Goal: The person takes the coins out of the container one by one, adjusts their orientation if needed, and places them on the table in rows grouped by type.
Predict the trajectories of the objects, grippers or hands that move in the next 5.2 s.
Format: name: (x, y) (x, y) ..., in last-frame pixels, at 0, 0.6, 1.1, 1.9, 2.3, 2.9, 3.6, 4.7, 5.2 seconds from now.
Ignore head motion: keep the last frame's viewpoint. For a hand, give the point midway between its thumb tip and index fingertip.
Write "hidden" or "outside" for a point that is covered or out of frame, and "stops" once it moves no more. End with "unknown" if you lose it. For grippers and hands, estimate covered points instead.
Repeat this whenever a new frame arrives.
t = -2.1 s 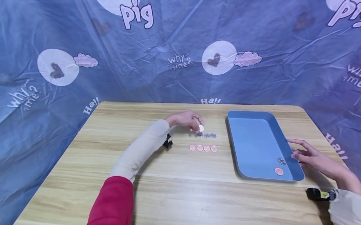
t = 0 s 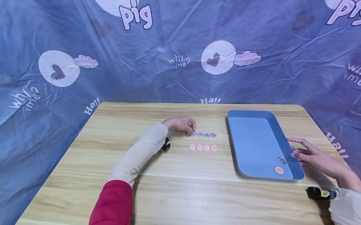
left hand: (196, 134) (206, 122) (231, 110) (272, 137) (287, 152) (290, 169) (289, 172) (284, 173) (283, 173)

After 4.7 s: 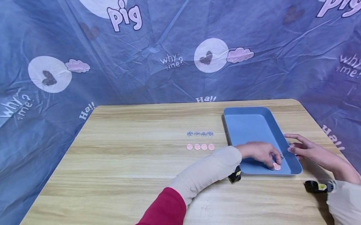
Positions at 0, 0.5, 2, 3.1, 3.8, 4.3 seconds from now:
copper coin: (276, 166) (275, 166) (270, 144) (207, 130) (187, 137) (184, 143)
left hand: (282, 168) (281, 169) (276, 145) (212, 130) (190, 138) (187, 144)

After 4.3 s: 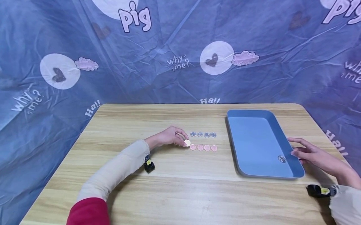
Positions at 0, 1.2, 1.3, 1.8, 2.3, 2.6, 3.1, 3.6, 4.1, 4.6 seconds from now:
left hand: (190, 144) (188, 149) (188, 149) (192, 140) (208, 129) (222, 121) (246, 121) (276, 127) (297, 130) (301, 136)

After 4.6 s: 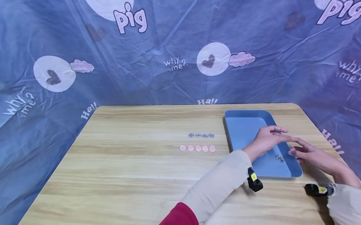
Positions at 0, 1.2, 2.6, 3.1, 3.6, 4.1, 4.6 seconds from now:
left hand: (298, 135) (293, 152) (288, 160) (287, 161) (286, 162) (284, 163) (282, 162)

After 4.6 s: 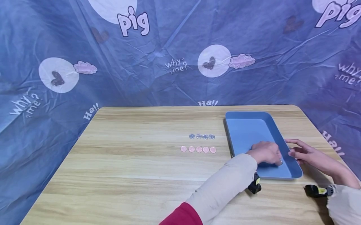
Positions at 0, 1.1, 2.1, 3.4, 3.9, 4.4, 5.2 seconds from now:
silver coin: (280, 161) (281, 161) (291, 164) (257, 147) (227, 137) (199, 131) (184, 134)
left hand: (282, 163) (285, 163) (298, 167) (264, 148) (233, 138) (204, 131) (188, 135)

